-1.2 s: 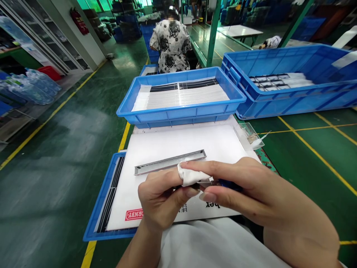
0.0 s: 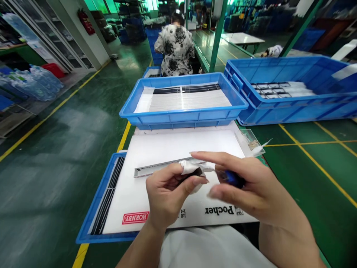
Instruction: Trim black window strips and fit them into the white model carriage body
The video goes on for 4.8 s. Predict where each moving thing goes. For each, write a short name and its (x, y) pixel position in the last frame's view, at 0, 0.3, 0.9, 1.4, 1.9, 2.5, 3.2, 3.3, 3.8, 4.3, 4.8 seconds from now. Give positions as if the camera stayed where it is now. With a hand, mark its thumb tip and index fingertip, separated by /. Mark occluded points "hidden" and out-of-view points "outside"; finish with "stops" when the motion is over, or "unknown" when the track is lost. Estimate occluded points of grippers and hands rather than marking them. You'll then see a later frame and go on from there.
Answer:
black window strip: (195, 173) (190, 178) hidden hidden hidden hidden (216, 178) (210, 188) (174, 217) (165, 223) (217, 202)
white cloth: (191, 167) (192, 164) hidden hidden hidden hidden (215, 167) (211, 178) (182, 210) (176, 225) (226, 196)
blue-handled cutter: (230, 177) (236, 162) hidden hidden hidden hidden (269, 162) (257, 172) (230, 211) (222, 224) (265, 187)
left hand: (201, 180)/(200, 175) (208, 178)/(209, 175) unknown
right hand: (202, 183)/(190, 158) (200, 167)/(196, 163) unknown

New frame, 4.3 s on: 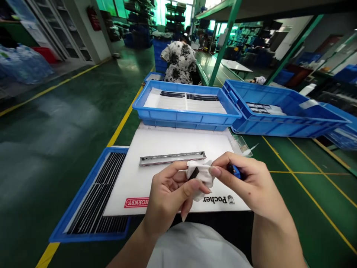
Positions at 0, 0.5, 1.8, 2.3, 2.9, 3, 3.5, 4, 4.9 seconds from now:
black window strip: (194, 174) (227, 166) (241, 166) (230, 166) (223, 169) (222, 169) (220, 171) (215, 176) (215, 179)
white cloth: (201, 176) (232, 164) (241, 161) (229, 161) (222, 165) (221, 165) (218, 167) (214, 170) (214, 173)
blue-handled cutter: (235, 171) (258, 159) (257, 169) (245, 169) (239, 172) (239, 172) (236, 176) (232, 179) (233, 180)
left hand: (203, 177)/(202, 172) (236, 168)/(233, 166) (246, 173)/(249, 161) (233, 170)/(235, 161) (227, 173)/(229, 166) (227, 173)/(227, 166) (223, 176)/(224, 167) (218, 180)/(220, 171) (218, 184)/(222, 175)
right hand: (209, 167)/(215, 179) (238, 157)/(240, 166) (244, 177)/(225, 161) (231, 174)/(213, 160) (224, 179)/(206, 163) (224, 180)/(206, 164) (219, 183)/(202, 166) (215, 185)/(198, 170) (216, 187)/(198, 169)

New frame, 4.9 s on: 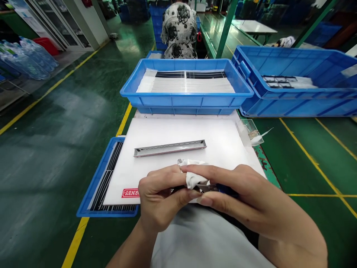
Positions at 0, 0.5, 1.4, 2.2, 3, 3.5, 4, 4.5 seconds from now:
black window strip: (196, 188) (198, 184) (198, 179) hidden (188, 178) (183, 196) hidden hidden
white cloth: (195, 179) (198, 176) (198, 171) (194, 174) (187, 164) (205, 173) hidden hidden
blue-handled cutter: (221, 188) (224, 185) (222, 180) (227, 190) (230, 169) (236, 127) hidden hidden
left hand: (200, 194)/(204, 185) (203, 188)/(206, 179) (200, 182)/(203, 174) (189, 166)/(195, 169) (201, 178)/(202, 190) (198, 144)/(207, 156) unknown
right hand: (197, 197)/(177, 172) (199, 194)/(179, 171) (197, 188)/(179, 167) (216, 168)/(185, 158) (198, 164)/(196, 158) (197, 138)/(188, 128) unknown

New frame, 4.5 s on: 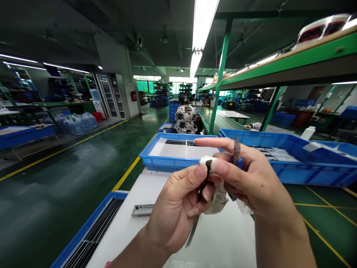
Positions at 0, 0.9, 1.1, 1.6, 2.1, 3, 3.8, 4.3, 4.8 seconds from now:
black window strip: (199, 203) (211, 216) (209, 215) (209, 213) (206, 214) (198, 220) (193, 227) (195, 231) (197, 236)
white cloth: (216, 192) (200, 220) (199, 220) (199, 220) (200, 222) (205, 227) (207, 229) (205, 221) (214, 219)
blue-handled cutter: (237, 161) (231, 226) (229, 225) (229, 224) (225, 222) (215, 225) (209, 231) (214, 217) (235, 221)
left hand: (206, 165)/(216, 180) (210, 222)/(215, 214) (208, 221)/(213, 213) (208, 219)/(212, 211) (206, 218)/(210, 209) (200, 222)/(204, 215) (197, 228)/(201, 224) (194, 214)/(199, 221) (199, 187)/(203, 207)
right hand: (210, 162)/(198, 144) (209, 229)/(194, 200) (207, 229)/(193, 199) (207, 227)/(194, 197) (204, 225)/(191, 198) (197, 228)/(185, 202) (195, 237)/(181, 208) (198, 217)/(189, 196) (225, 191)/(202, 177)

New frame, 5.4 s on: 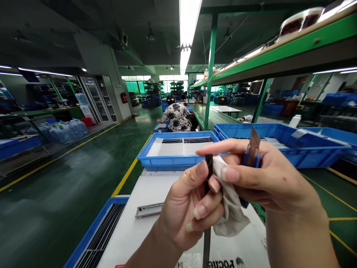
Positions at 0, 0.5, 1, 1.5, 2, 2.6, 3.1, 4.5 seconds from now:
black window strip: (208, 216) (194, 213) (180, 226) (202, 211) (206, 215) (202, 216) (186, 208) (171, 218)
white cloth: (229, 205) (217, 194) (223, 201) stops
blue-handled cutter: (251, 159) (238, 175) (202, 237) (209, 214) (213, 220) (215, 223) (217, 206) (215, 207)
white model carriage body: (153, 210) (153, 210) (153, 210) (148, 202) (161, 205) (177, 202) (187, 209) (171, 216)
left hand: (207, 163)/(217, 189) (197, 170)/(204, 181) (165, 183)/(168, 185) (164, 215)/(162, 199) (162, 239)/(162, 214) (175, 208)/(182, 204) (163, 211)/(170, 205) (209, 232)/(203, 205)
right hand: (218, 169)/(202, 152) (210, 177)/(219, 180) (182, 244)/(187, 240) (202, 216)/(205, 231) (212, 222)/(212, 234) (203, 211)/(203, 228) (204, 201)/(205, 204) (204, 207)/(205, 208)

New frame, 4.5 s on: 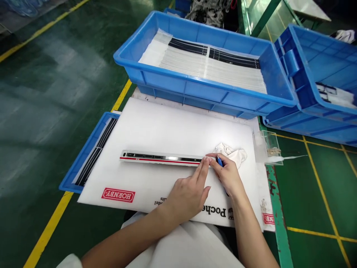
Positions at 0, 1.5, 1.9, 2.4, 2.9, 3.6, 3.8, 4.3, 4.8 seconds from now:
black window strip: (165, 158) (172, 160) (172, 160) (174, 162) (175, 159) (178, 160) (179, 160) (172, 165) (172, 166)
blue-handled cutter: (220, 161) (222, 164) (222, 165) (222, 167) (222, 167) (225, 172) (224, 173) (220, 175) (220, 172)
white model carriage body: (165, 159) (169, 163) (169, 162) (169, 166) (171, 163) (167, 164) (167, 163) (162, 166) (170, 168)
left hand: (207, 186)/(209, 160) (174, 180)/(159, 155) (160, 177)/(143, 155) (146, 175)/(135, 155) (162, 179)/(155, 156) (148, 181)/(145, 158) (145, 184)/(149, 159) (134, 167)/(136, 155) (136, 164)/(136, 158)
right hand: (207, 157)/(206, 156) (210, 158)/(210, 162) (209, 159)/(209, 161) (209, 160)/(210, 160) (210, 160)/(210, 161) (212, 161)/(218, 159) (213, 160)/(218, 160) (208, 169)/(214, 167) (207, 170)/(210, 168)

